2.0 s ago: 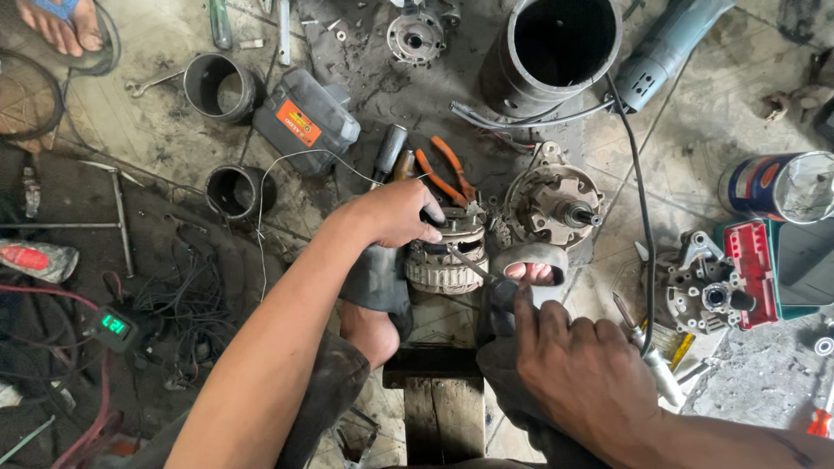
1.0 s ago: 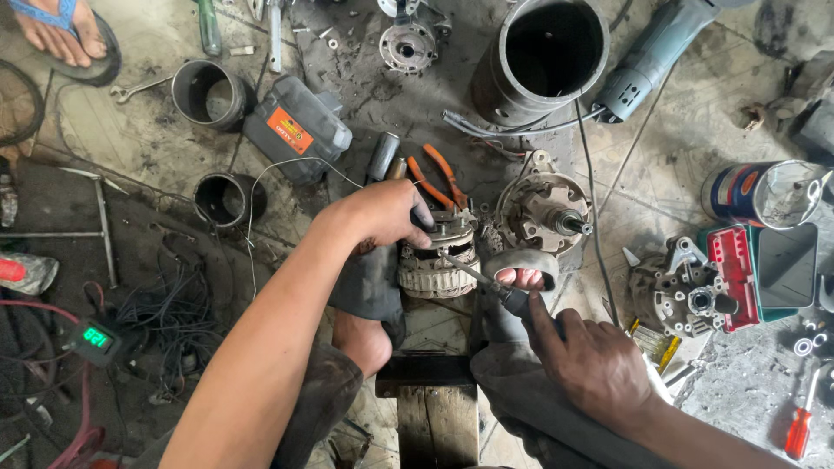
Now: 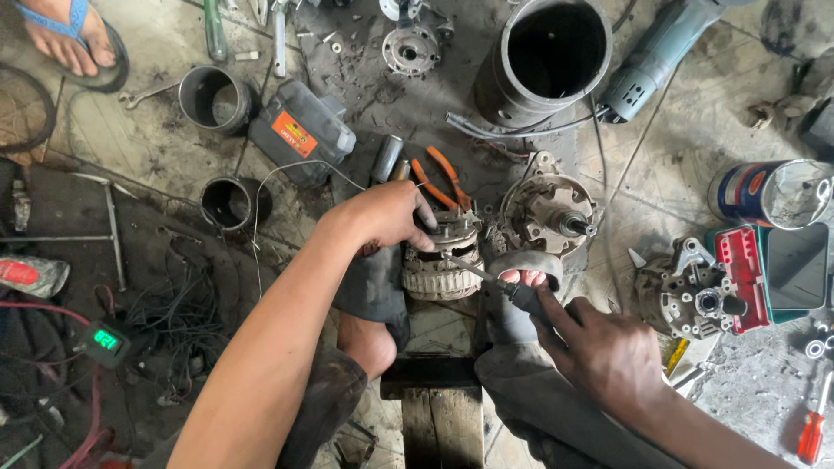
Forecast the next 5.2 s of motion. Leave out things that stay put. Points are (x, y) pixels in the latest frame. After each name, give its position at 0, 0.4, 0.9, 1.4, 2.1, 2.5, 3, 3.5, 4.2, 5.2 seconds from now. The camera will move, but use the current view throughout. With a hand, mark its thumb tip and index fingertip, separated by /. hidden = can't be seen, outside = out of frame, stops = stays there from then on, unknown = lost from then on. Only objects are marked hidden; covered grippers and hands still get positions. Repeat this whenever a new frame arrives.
soldering iron with dark handle: (524, 297) (530, 281) (522, 282) (526, 287) (518, 297) (525, 275) (536, 267) (541, 261) (535, 261) (513, 302)
right hand: (542, 333)/(536, 286) (544, 307)/(551, 274) (548, 320)/(537, 275) (543, 315)/(540, 276) (542, 327)/(534, 292) (591, 295)/(541, 264) (559, 294)/(548, 257) (555, 276)/(550, 250) (561, 274)/(545, 247) (519, 324)/(527, 298)

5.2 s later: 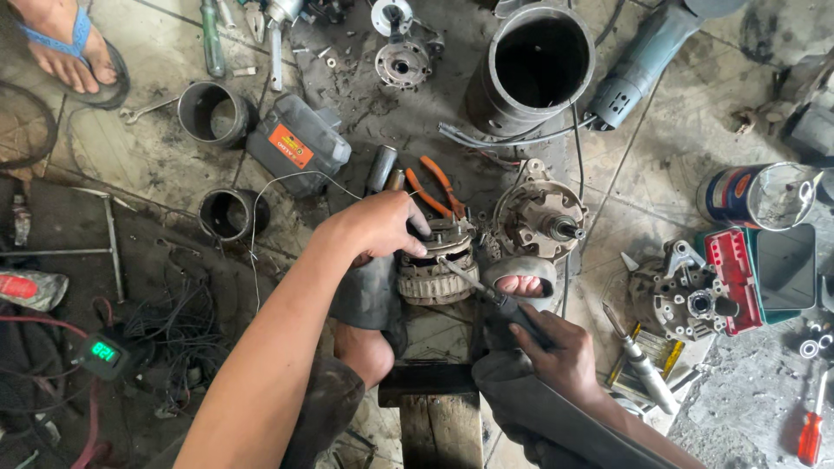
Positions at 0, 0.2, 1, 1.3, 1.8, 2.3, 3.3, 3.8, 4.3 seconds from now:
soldering iron with dark handle: (508, 307) (511, 306) (529, 293) (522, 294) (516, 297) (511, 300) (684, 283) (647, 291) (590, 299)
left hand: (418, 256)/(424, 232) (419, 255)/(425, 231) (418, 253)/(423, 231) (418, 254)/(422, 231) (416, 255)/(422, 233) (418, 250)/(421, 228) (499, 318)/(508, 283) (463, 279)/(467, 264) (420, 296)/(416, 287)
right hand: (515, 329)/(522, 303) (522, 329)/(527, 303) (546, 320)/(543, 283) (539, 321)/(535, 285) (528, 325)/(529, 288) (522, 326)/(525, 299) (679, 309)/(706, 298) (646, 316)/(679, 292) (596, 327)/(615, 298)

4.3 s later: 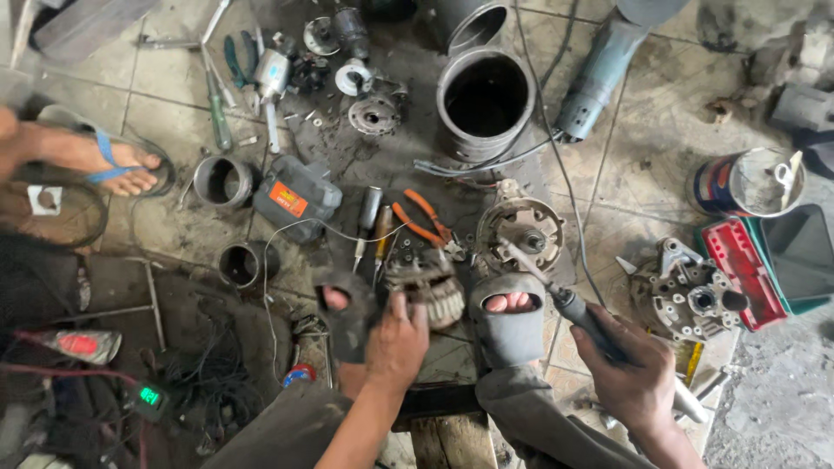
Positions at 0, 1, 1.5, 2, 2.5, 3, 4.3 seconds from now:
soldering iron with dark handle: (569, 305) (506, 283) (510, 288) stops
left hand: (418, 315)/(414, 306) (402, 276)/(408, 261) (383, 229)/(382, 220) (380, 234)/(385, 234) (409, 290)/(413, 279) (409, 294)/(406, 289) (411, 293)/(411, 286)
right hand: (578, 333)/(594, 303) (528, 305)/(518, 274) (533, 308)/(518, 275) (540, 317)/(518, 274) stops

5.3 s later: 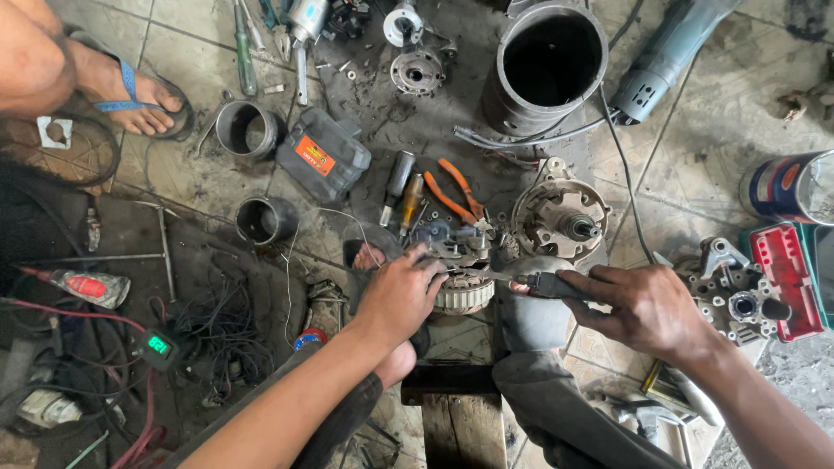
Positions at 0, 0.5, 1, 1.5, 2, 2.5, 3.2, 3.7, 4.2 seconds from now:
thin silver solder wire: (304, 212) (301, 214) (298, 204) (293, 189) stops
left hand: (443, 278)/(442, 272) (443, 277)/(442, 271) (432, 258)/(426, 251) (413, 195)/(397, 170) (435, 270)/(448, 240) (437, 267)/(449, 239) stops
right hand: (575, 313)/(559, 271) (571, 315)/(558, 269) (574, 312)/(562, 268) (573, 296)/(556, 259) (580, 306)/(557, 260) (575, 295)/(558, 261) (570, 294)/(563, 269) (575, 309)/(553, 261) (567, 309)/(564, 267)

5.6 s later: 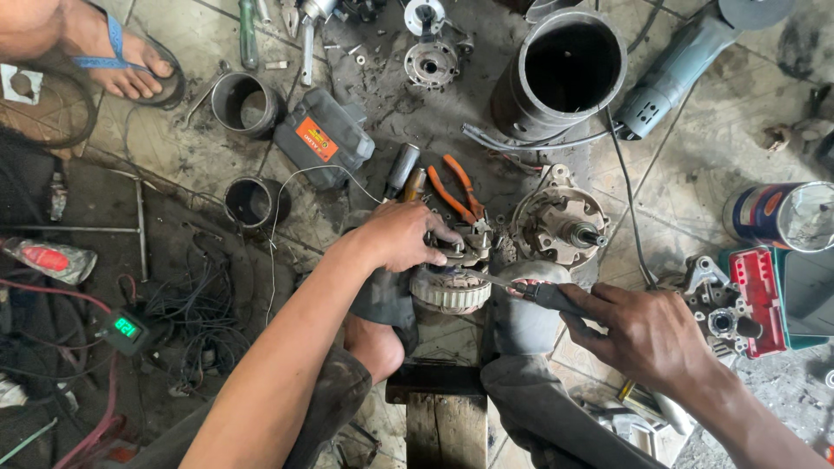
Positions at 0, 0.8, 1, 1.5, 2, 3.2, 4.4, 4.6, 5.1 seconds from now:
soldering iron with dark handle: (549, 296) (553, 283) (551, 272) (553, 268) (549, 272) (548, 275) (548, 282) stops
right hand: (568, 334)/(559, 286) (569, 306)/(560, 273) (569, 290)/(563, 269) (573, 291)/(580, 278) (563, 282)/(563, 270) (557, 281)/(567, 281) (566, 305)/(566, 278) (568, 306)/(568, 281) (567, 309)/(563, 276)

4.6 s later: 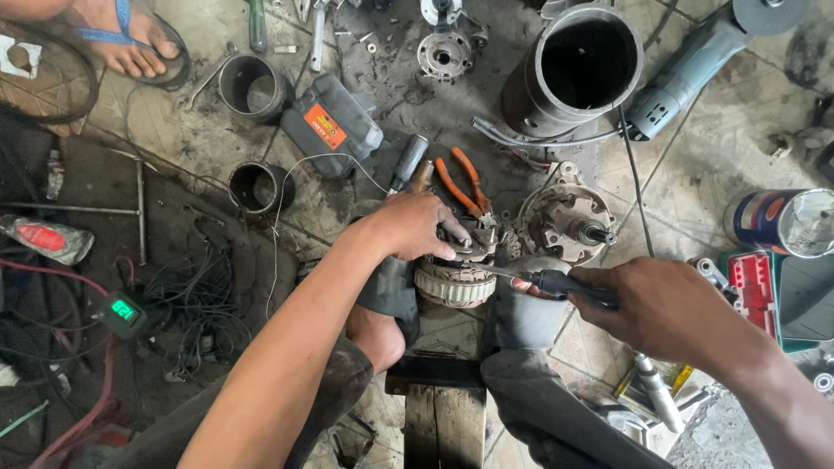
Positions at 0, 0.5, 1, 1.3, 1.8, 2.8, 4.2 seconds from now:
soldering iron with dark handle: (554, 281) (555, 284) (555, 277) (559, 279) (564, 294) (546, 313) (534, 322)
right hand: (575, 306)/(575, 280) (574, 309)/(570, 275) (574, 301)/(568, 273) (579, 305)/(575, 275) (581, 326)/(578, 283) (561, 340)/(569, 312) (544, 354)/(561, 336)

